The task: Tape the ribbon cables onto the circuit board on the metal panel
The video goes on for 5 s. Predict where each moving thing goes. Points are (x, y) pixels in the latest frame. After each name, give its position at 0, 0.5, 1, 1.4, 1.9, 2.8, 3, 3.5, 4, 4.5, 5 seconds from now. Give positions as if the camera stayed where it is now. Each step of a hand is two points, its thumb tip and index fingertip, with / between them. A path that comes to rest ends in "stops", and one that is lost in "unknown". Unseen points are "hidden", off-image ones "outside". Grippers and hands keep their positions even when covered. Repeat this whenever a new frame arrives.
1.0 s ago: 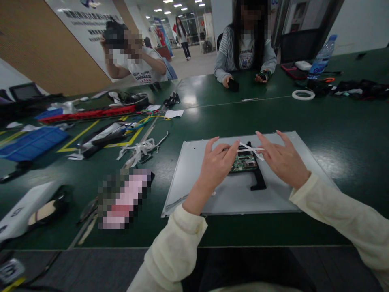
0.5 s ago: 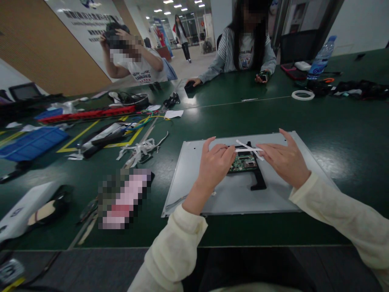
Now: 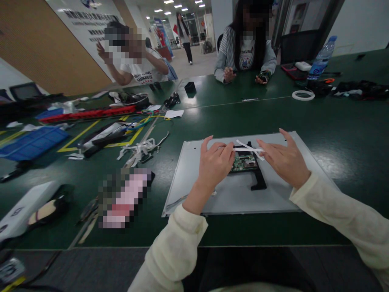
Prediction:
white tape strip: (246, 149) (245, 145) (251, 153) (254, 154) (250, 156) (249, 157) (251, 160) (251, 157) (252, 157) (256, 158) (259, 173)
left hand: (233, 152)/(235, 146) (232, 150)/(233, 129) (241, 156)/(250, 145) (242, 159)/(248, 156) (242, 159)/(247, 156) (246, 161)/(246, 150) (247, 162)/(246, 161) (247, 160)/(242, 161) (247, 159)/(240, 164) (249, 158)/(240, 170) (249, 172)/(244, 181)
right hand: (265, 153)/(256, 142) (263, 154)/(256, 145) (261, 157)/(252, 148) (257, 159)/(252, 140) (259, 159)/(251, 154) (259, 160)/(257, 161) (257, 161)/(259, 163) (260, 157)/(263, 160) (260, 156)/(266, 160) (264, 153)/(272, 164) (265, 162)/(274, 172)

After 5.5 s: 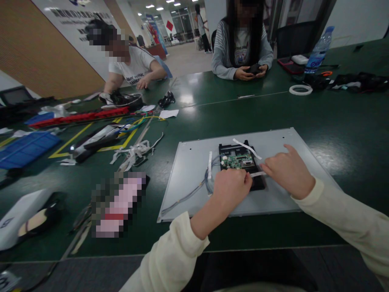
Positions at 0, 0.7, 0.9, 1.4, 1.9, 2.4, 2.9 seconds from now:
left hand: (248, 175)/(241, 182) (245, 178)/(239, 185) (239, 179)/(236, 185) (238, 189)/(234, 195) (248, 210)/(243, 228) (251, 210)/(243, 229) (244, 210)/(240, 229)
right hand: (263, 164)/(271, 171) (275, 164)/(282, 170) (279, 163)/(284, 168) (278, 168)/(284, 174) (278, 206)/(277, 179) (279, 206)/(276, 180) (271, 198)/(266, 177)

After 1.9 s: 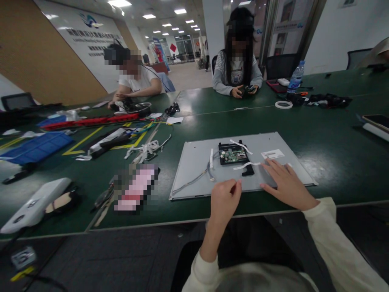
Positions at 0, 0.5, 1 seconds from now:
right hand: (263, 185)/(262, 166) (263, 184)/(262, 167) (257, 178)/(254, 164)

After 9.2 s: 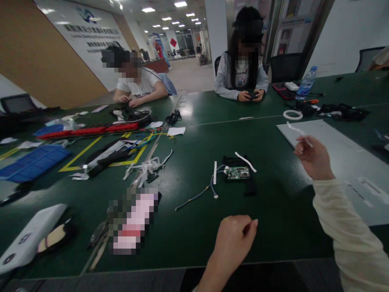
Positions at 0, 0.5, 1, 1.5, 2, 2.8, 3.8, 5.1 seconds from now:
grey metal panel: (340, 162) (340, 162) (340, 162) (340, 165) (339, 171) (320, 169) (282, 186) (259, 193)
circuit board in black bracket with cables: (238, 172) (238, 172) (237, 171) (241, 173) (240, 176) (237, 170) (235, 165) (249, 176)
white tape strip: (298, 131) (209, 189) (215, 187) (219, 187) (219, 186) (214, 182) (208, 182) (225, 190)
white tape strip: (246, 161) (246, 161) (246, 161) (246, 161) (246, 161) (244, 156) (242, 149) (254, 162)
left hand: (254, 221)/(250, 236) (223, 167)/(226, 165) (230, 170)/(233, 164) (239, 182)/(238, 169) (241, 185)/(238, 170) (238, 180)/(233, 166) (235, 175)/(230, 160) (249, 187)/(244, 172)
right hand: (307, 136)/(300, 141) (216, 186)/(226, 196) (234, 167)/(239, 175) (297, 148)/(304, 146) (290, 152)/(293, 147) (275, 160)/(273, 154) (253, 208)/(241, 192) (256, 250)/(234, 231)

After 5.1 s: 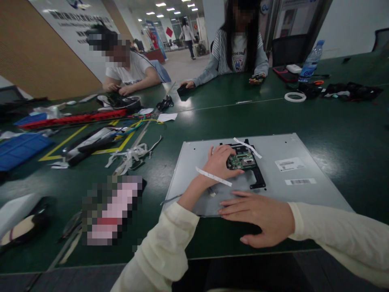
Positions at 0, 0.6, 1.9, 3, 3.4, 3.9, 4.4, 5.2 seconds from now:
white tape strip: (214, 177) (190, 164) (212, 178) (212, 177) (212, 177) (231, 162) (231, 163) (219, 155)
white tape strip: (249, 146) (251, 150) stops
left hand: (242, 173)/(236, 157) (216, 144)/(220, 138) (239, 175)/(245, 159) (239, 174)/(245, 159) (239, 173)/(245, 158) (245, 149)/(248, 144) (242, 151)/(247, 145) (234, 145)/(242, 137)
right hand: (247, 243)/(220, 222) (246, 243)/(221, 219) (268, 148)/(261, 146) (264, 152)/(259, 146) (264, 154)/(259, 148) (268, 153)/(259, 155) (266, 156)/(261, 161) (268, 156)/(265, 163)

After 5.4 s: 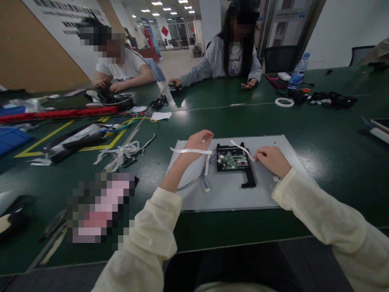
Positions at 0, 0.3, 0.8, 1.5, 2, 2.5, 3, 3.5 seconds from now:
white tape strip: (191, 151) (189, 158) stops
white tape strip: (207, 165) (207, 165) (204, 164) (208, 159) (210, 157) (210, 153) (218, 147) (207, 149)
left hand: (209, 141)/(215, 138) (207, 151)/(208, 150) (207, 150)/(208, 150) (213, 144)/(211, 143) (211, 140)/(209, 142) (209, 143)/(208, 146) (206, 140)/(206, 147) (216, 148)/(217, 157)
right hand: (259, 155)/(256, 162) (260, 153)/(255, 158) (229, 164)/(220, 160) (225, 167)/(217, 155) (226, 172)/(213, 170) (226, 163)/(218, 159) (234, 150)/(229, 149) (227, 163)/(219, 160)

